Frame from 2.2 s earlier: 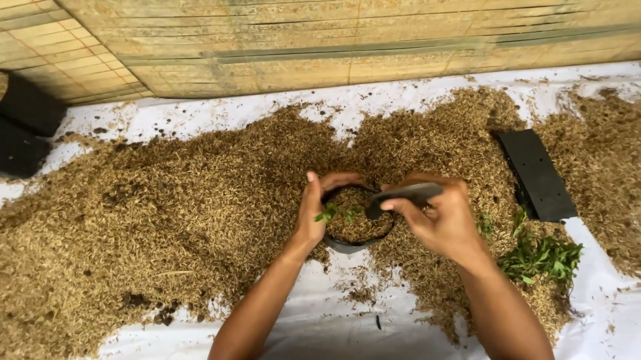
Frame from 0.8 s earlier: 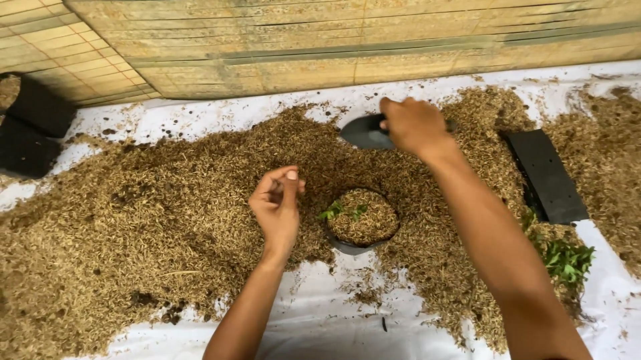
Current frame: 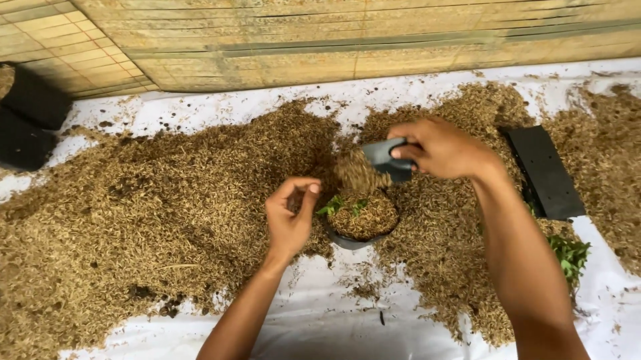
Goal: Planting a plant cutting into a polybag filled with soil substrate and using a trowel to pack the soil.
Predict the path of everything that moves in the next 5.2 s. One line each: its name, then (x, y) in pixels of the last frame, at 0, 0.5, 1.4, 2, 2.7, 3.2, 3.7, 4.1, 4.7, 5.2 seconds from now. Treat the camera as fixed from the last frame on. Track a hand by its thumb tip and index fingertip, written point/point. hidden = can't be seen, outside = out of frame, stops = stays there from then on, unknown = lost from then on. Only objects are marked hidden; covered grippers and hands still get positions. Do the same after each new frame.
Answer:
black garden trowel: (385, 158) (371, 136) (392, 126) (361, 169) (365, 167) (398, 168) (416, 171) (411, 173) (383, 168) (366, 164)
left hand: (313, 187)/(319, 183) (313, 190)/(320, 196) (325, 223)/(337, 208) (304, 216)/(331, 186) (322, 148)/(369, 155) (352, 145)/(392, 167) (353, 141)/(396, 172) (380, 146)/(397, 156) (376, 147)/(389, 149) (369, 133)/(390, 139)
right hand: (404, 154)/(387, 145) (381, 132)/(381, 130) (413, 152)/(392, 139) (347, 188)/(336, 178) (356, 176)/(349, 169) (385, 177)/(378, 172) (400, 179)/(395, 175) (400, 181)/(394, 177) (375, 175)/(370, 173) (362, 172)/(354, 166)

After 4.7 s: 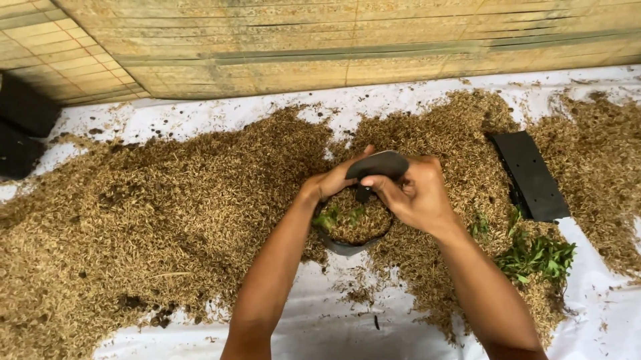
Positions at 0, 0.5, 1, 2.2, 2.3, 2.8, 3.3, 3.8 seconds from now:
black garden trowel: (375, 169) (358, 166) (371, 168) (414, 194) (422, 192) (408, 178) (387, 204) (361, 203)
left hand: (368, 150)/(381, 152) (361, 136)/(381, 142) (367, 138)/(390, 156) (346, 153)/(382, 181) (340, 178)/(353, 185) (353, 213)/(352, 210) (354, 202)/(355, 197) (303, 198)/(342, 172)
right hand: (368, 177)/(362, 174) (354, 174)/(347, 168) (367, 176)/(358, 170) (401, 203)/(396, 200) (404, 199)/(401, 194) (389, 181)/(388, 178) (371, 200)/(368, 201) (351, 198)/(344, 201)

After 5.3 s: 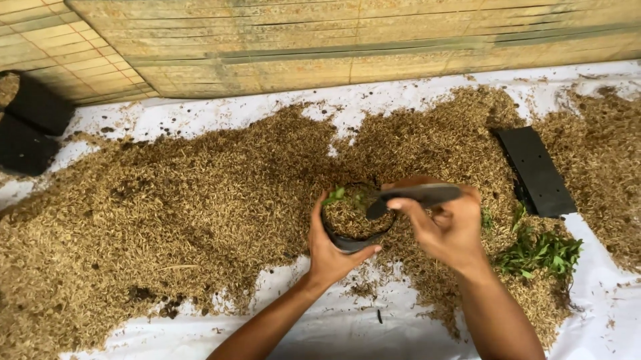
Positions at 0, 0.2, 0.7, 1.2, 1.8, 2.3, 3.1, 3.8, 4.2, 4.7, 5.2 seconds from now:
black garden trowel: (411, 196) (386, 215) (408, 173) (390, 159) (367, 166) (377, 149) (383, 167) (402, 196) (415, 158) (343, 166) (359, 169)
left hand: (379, 247)/(324, 193) (381, 243)/(325, 192) (378, 248)/(338, 204) (379, 251)/(356, 217) (374, 245)/(353, 222) (374, 242)/(340, 208) (375, 241)/(352, 218) (374, 240)/(354, 218) (383, 244)/(327, 197) (381, 247)/(325, 198) (309, 233)/(328, 190)
right hand: (390, 198)/(387, 191) (367, 211)/(365, 211) (390, 177)/(388, 177) (375, 168)/(373, 164) (360, 180)/(354, 172) (369, 163)/(364, 153) (372, 181)/(367, 175) (376, 197)/(374, 195) (394, 168)/(391, 165) (352, 175)/(336, 159) (400, 246)/(374, 195)

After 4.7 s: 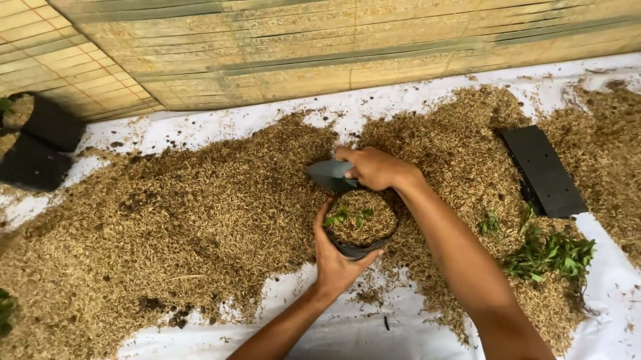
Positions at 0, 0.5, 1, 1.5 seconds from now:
black garden trowel: (339, 174) (352, 177) stops
black polybag with soil and plant cutting: (361, 222) (360, 221) (364, 221) (372, 213)
left hand: (384, 252)/(326, 205) (310, 240)/(328, 197) (314, 236)/(339, 192) (321, 245)/(343, 182)
right hand: (352, 181)/(336, 165) (402, 251)/(374, 200) (364, 265)/(375, 190) (361, 255)/(385, 176)

